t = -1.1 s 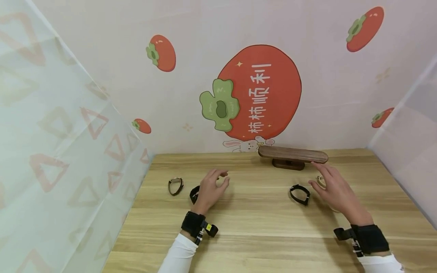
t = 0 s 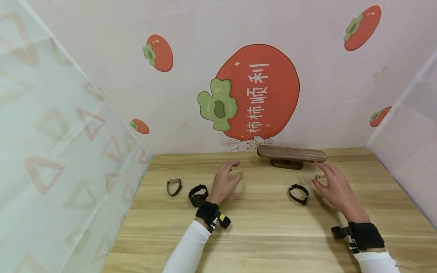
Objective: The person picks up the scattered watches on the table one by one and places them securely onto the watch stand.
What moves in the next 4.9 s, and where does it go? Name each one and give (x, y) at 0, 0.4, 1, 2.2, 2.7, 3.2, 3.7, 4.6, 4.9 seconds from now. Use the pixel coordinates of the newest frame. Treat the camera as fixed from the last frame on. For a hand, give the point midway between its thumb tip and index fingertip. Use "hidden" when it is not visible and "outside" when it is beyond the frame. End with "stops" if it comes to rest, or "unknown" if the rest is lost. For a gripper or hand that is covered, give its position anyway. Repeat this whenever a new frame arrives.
wooden watch stand: (291, 155) (291, 155) (291, 155) (291, 155) (291, 155) (291, 155) (290, 157) (284, 160) (282, 161)
left hand: (239, 167) (240, 163) (243, 158) (256, 154) (258, 152) (259, 151) (259, 152) (254, 156) (253, 158)
right hand: (312, 173) (316, 173) (322, 169) (324, 163) (322, 161) (320, 161) (321, 161) (315, 162) (312, 164)

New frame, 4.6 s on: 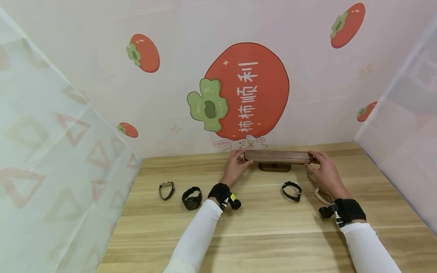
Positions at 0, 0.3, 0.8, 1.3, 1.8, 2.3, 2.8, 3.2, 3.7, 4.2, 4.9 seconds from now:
wooden watch stand: (277, 158) (274, 160) (271, 163) (269, 165) (265, 168) (261, 170) (257, 172) (254, 174) (249, 177) stops
left hand: (247, 156) (245, 157) (241, 162) (238, 165) (234, 168) (230, 172) (225, 174) (222, 177) (217, 179) (214, 179) (213, 179)
right hand: (306, 159) (304, 161) (300, 163) (298, 166) (295, 168) (290, 169) (286, 171) (283, 173) (277, 174) stops

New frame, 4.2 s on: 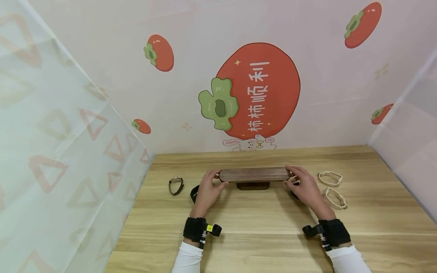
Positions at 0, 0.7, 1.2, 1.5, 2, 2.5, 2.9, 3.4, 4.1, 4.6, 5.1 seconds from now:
black watch with slim strap and glossy round dial: (295, 195) (295, 195) (295, 195) (295, 195) (295, 193) (292, 194) (288, 195) (282, 195) (276, 196) (270, 199) (269, 200)
left hand: (222, 176) (221, 176) (224, 175) (239, 182) (251, 192) (256, 198) (257, 200) (259, 202) (260, 200) (267, 200) (267, 200)
right hand: (283, 175) (284, 175) (295, 180) (304, 188) (299, 195) (295, 198) (288, 199) (282, 198) (275, 196) (271, 196) (269, 197)

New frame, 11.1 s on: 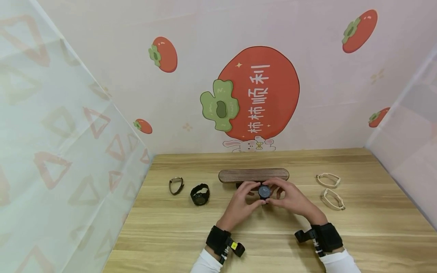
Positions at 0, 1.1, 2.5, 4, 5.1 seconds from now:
black watch with slim strap and glossy round dial: (264, 192) (267, 192) (275, 188) (293, 183) (290, 176)
left hand: (260, 194) (231, 175) (226, 177) stops
right hand: (262, 194) (264, 193) (273, 189) (291, 184) (288, 177)

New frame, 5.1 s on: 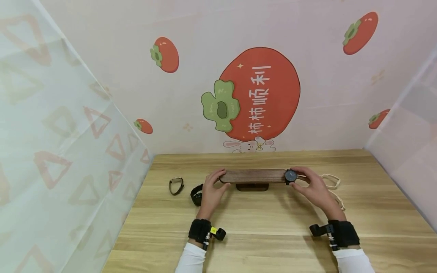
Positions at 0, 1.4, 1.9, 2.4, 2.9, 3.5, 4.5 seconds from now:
black watch with slim strap and glossy round dial: (290, 177) (283, 175) (281, 176) (276, 176) (275, 176) (271, 176) (266, 176)
right hand: (288, 177) (280, 176) (278, 176) (274, 176) (273, 176) (268, 176) (264, 176)

